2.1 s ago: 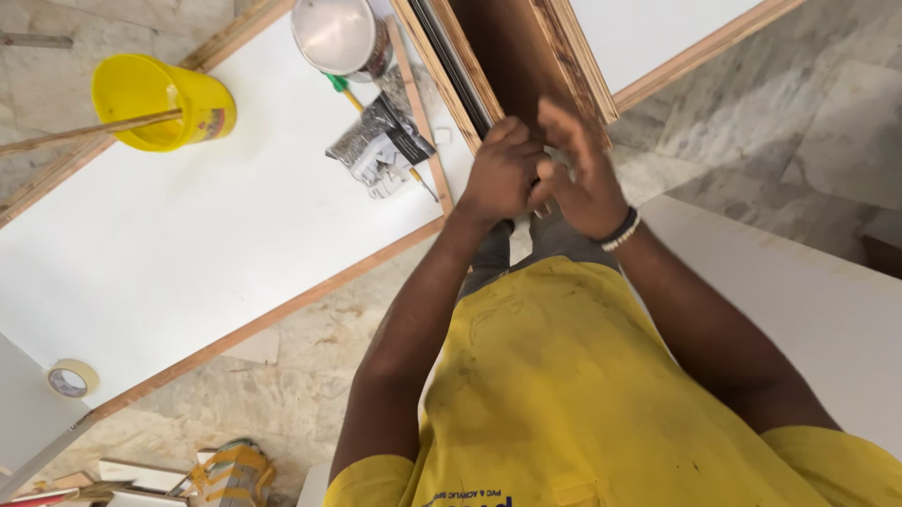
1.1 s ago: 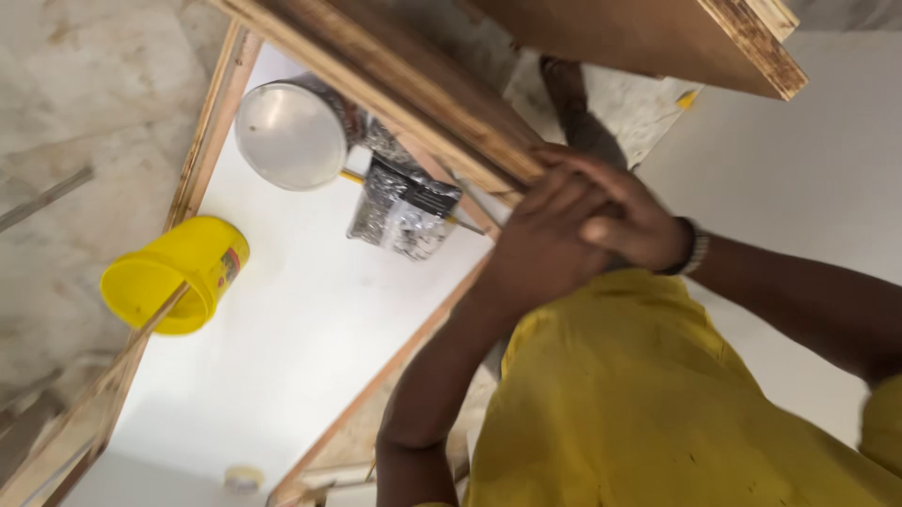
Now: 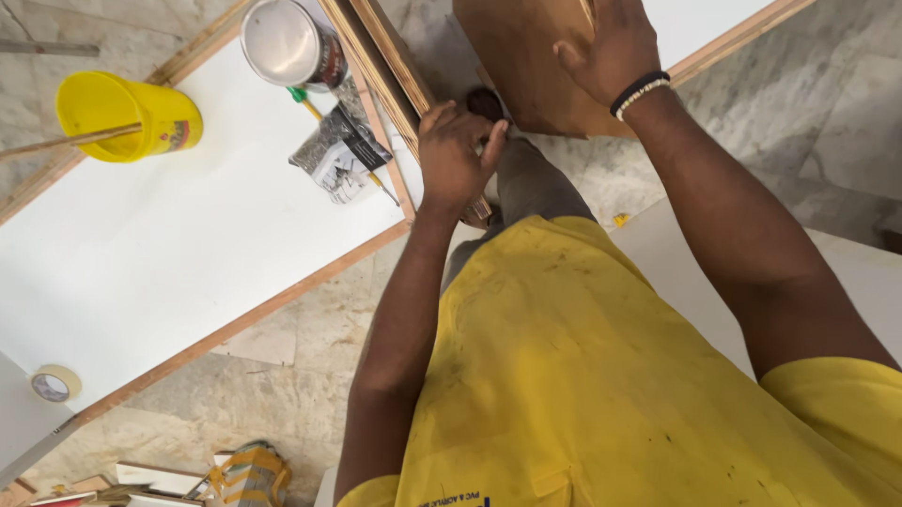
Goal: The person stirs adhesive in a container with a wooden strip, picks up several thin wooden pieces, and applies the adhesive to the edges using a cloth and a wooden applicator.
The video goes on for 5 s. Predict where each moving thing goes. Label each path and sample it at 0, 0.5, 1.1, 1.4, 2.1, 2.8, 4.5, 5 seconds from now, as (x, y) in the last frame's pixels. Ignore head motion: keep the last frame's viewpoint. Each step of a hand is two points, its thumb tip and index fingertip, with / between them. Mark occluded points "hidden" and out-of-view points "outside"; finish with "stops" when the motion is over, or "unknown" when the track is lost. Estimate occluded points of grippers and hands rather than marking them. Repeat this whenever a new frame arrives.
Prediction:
long plywood cabinet with white laminate surface: (190, 225) (168, 230) (197, 215) (205, 195) (223, 223) (233, 190) (477, 193) (426, 116)
left hand: (504, 122)/(491, 136) (508, 119)/(496, 129) (505, 122)/(495, 133) (444, 111)/(398, 84) (455, 126)/(397, 132) (490, 135)/(420, 127) (484, 83)/(449, 139) (524, 73)/(475, 120)
right hand: (564, 52)/outside (566, 34)/outside (573, 31)/outside (571, 36)/outside (460, 149)/(443, 137) (428, 162)/(418, 140) (438, 126)/(430, 101) (465, 112)/(458, 93)

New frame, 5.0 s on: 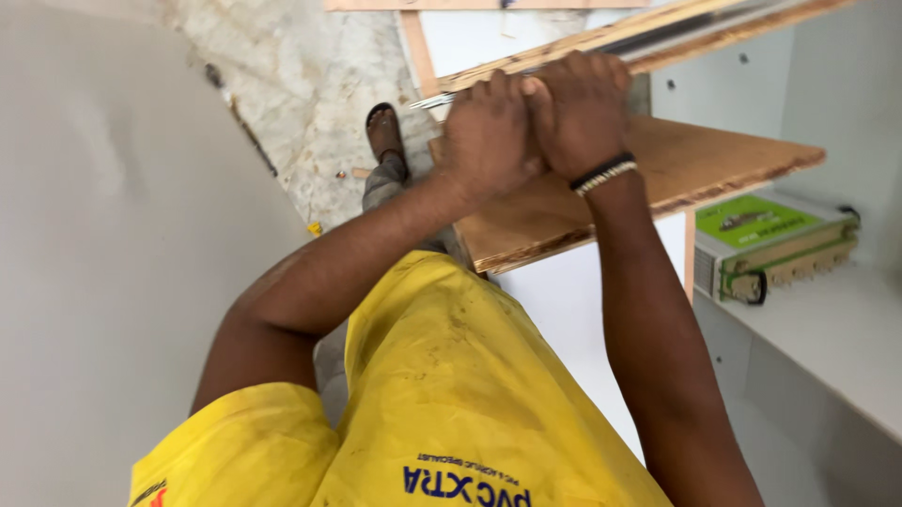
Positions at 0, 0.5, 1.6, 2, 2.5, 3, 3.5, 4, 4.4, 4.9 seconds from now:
long plywood cabinet with white laminate surface: (536, 31) outside (569, 102) (554, 85) outside outside outside (487, 2) outside outside
left hand: (535, 156)/(508, 93) (532, 133)/(512, 98) (551, 232)/(536, 210) (551, 237)/(535, 212) (548, 237)/(532, 206) (548, 226)/(531, 201) (555, 242)/(539, 211) (573, 212)/(596, 179) unknown
right hand: (531, 82)/(543, 80) (520, 89)/(538, 83) (557, 228)/(565, 198) (721, 167)/(740, 143) (726, 140)/(729, 149) (720, 134)/(729, 133) (675, 162)/(715, 137) (570, 371)/(647, 368) (453, 282)/(524, 286) (537, 204)/(619, 224)

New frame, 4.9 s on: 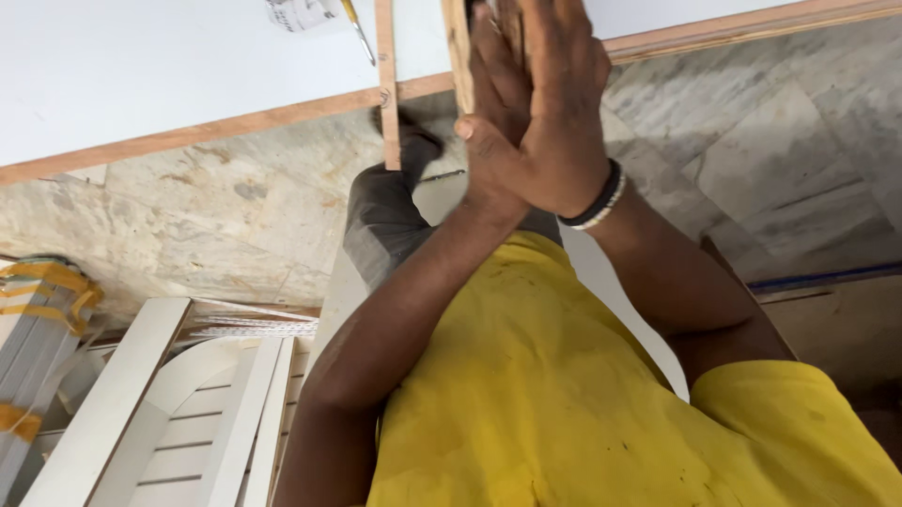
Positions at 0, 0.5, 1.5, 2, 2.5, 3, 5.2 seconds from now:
long plywood cabinet with white laminate surface: (211, 56) outside outside outside outside outside outside
left hand: (558, 99)/(519, 37) (442, 260)/(442, 157) outside outside outside outside outside
right hand: (485, 115)/outside outside (291, 156)/(331, 143) outside outside outside outside

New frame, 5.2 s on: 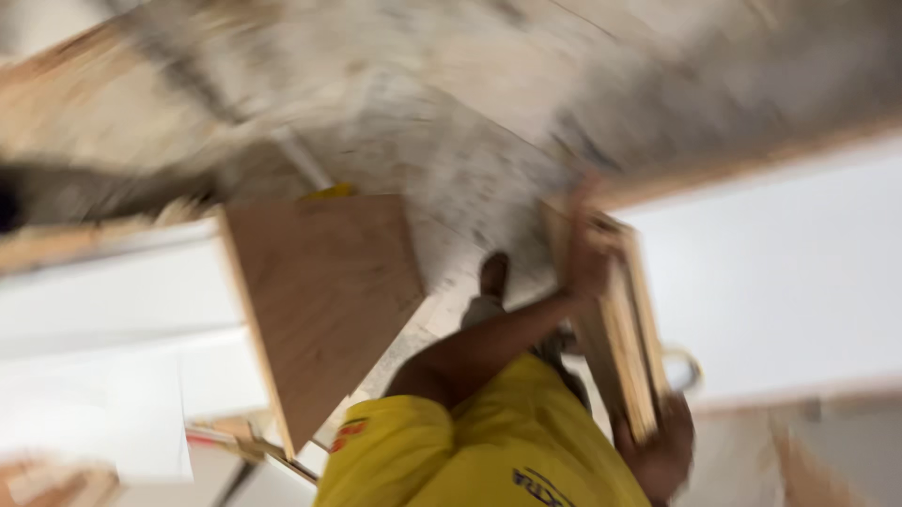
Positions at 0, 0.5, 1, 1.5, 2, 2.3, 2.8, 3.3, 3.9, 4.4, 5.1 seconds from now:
long plywood cabinet with white laminate surface: (775, 282) (762, 286) (752, 290) (796, 304) outside outside outside outside (849, 324) (840, 322) outside
left hand: (614, 237)/(593, 186) (475, 271)/(461, 237) (625, 209)/(596, 168) (613, 234)/(587, 207) (618, 205)/(611, 200) (603, 210)/(597, 208) (611, 218)/(611, 218) (623, 246)/(626, 248) (616, 241)/(619, 246) (576, 254)/(578, 258) (575, 239)/(577, 253)

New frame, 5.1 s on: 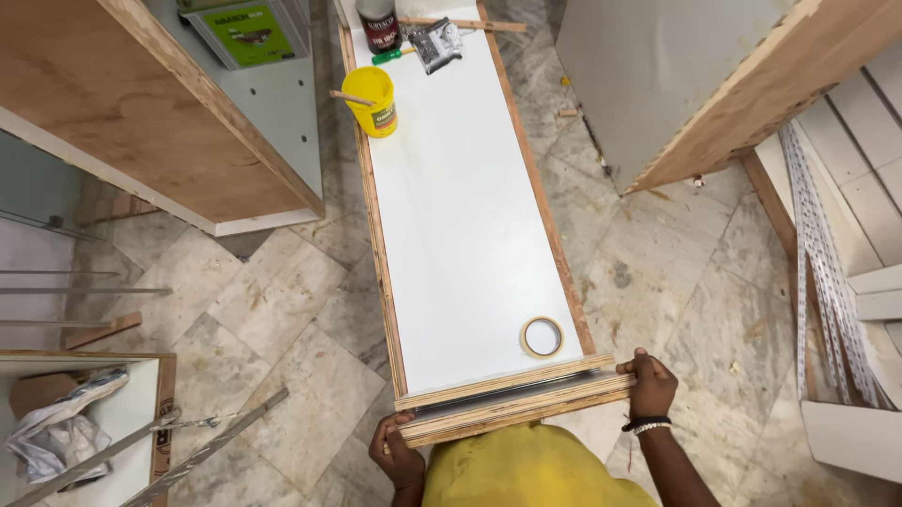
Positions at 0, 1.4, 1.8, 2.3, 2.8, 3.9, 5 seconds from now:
long plywood cabinet with white laminate surface: (465, 218) (453, 215) (444, 203) (442, 198) (439, 206) (447, 222) (447, 222)
left hand: (391, 425)/(407, 421) (364, 398)/(392, 392) (343, 397)/(369, 391) (340, 383)/(366, 381) (342, 375)/(362, 371) (347, 389)/(337, 384) (752, 451)/(725, 427)
right hand: (640, 352)/(628, 367) (612, 334)/(605, 343) (609, 339)/(592, 347) (597, 334)/(582, 341) (590, 339)/(580, 340) (660, 421)/(640, 416) outside

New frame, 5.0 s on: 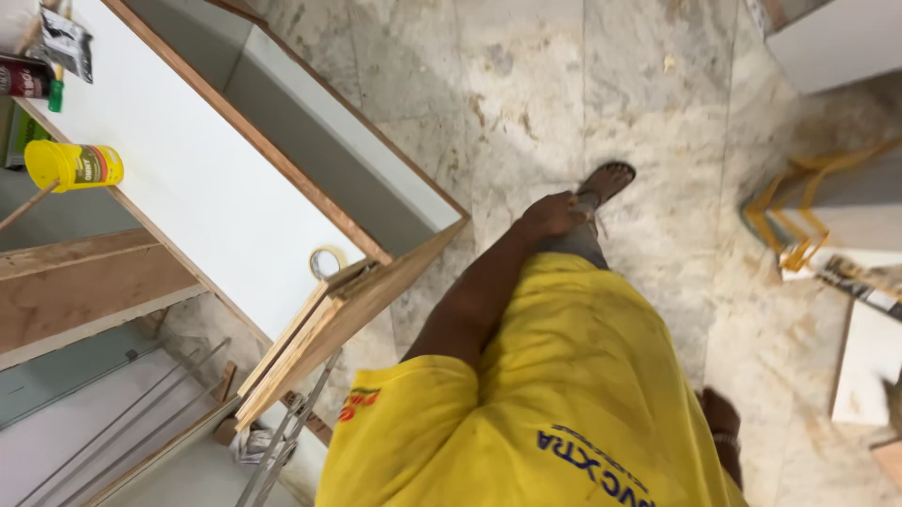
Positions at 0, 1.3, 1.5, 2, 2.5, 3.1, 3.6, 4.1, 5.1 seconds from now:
long plywood cabinet with white laminate surface: (225, 183) (225, 183) (225, 183) (225, 183) (236, 207) (260, 205) (266, 195) (343, 181) (342, 171)
left hand: (589, 218)/(575, 202) (459, 306)/(451, 314) (453, 314)/(454, 326) (435, 389)/(435, 385) (272, 398)/(244, 408) (299, 380)/(264, 370) (351, 369)/(311, 370) (469, 301)/(414, 326) (467, 346)/(428, 312)
right hand: (672, 372)/(680, 368) (755, 262)/(742, 257) (701, 193)/(698, 191) (472, 226)/(478, 218) (304, 334)/(283, 310) (328, 344)/(310, 326) (374, 323)/(350, 309) (489, 233)/(459, 219) (499, 147)/(523, 110)

